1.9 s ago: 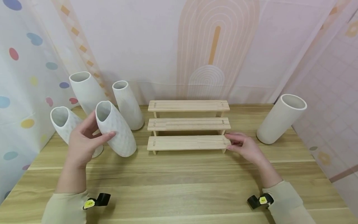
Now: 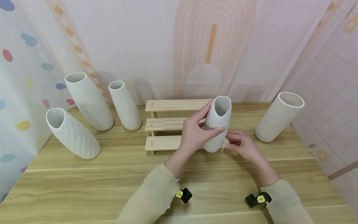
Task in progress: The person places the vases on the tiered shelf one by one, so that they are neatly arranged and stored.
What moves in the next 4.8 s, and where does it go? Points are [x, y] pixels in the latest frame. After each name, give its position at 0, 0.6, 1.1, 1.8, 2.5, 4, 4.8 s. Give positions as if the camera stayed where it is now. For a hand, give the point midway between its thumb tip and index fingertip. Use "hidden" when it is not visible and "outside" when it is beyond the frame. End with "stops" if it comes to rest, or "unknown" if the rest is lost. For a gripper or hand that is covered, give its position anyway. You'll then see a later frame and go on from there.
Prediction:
white dimpled vase with heart-shaped mouth: [74, 134] [74, 134] [74, 134] [74, 134] [74, 134] [73, 134] [81, 134]

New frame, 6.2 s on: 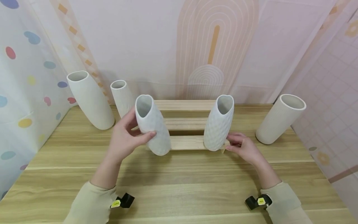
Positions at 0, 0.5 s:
white dimpled vase with heart-shaped mouth: [153, 125] [166, 126]
left hand: [143, 119] [158, 119]

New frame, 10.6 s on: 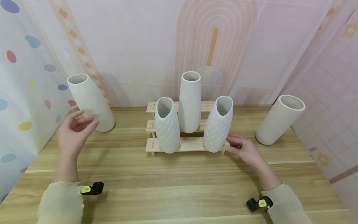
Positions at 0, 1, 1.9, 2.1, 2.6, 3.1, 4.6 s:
tall smooth white curved vase: [91, 103] [91, 103] [91, 103] [90, 103] [89, 102] [101, 76] [154, 72]

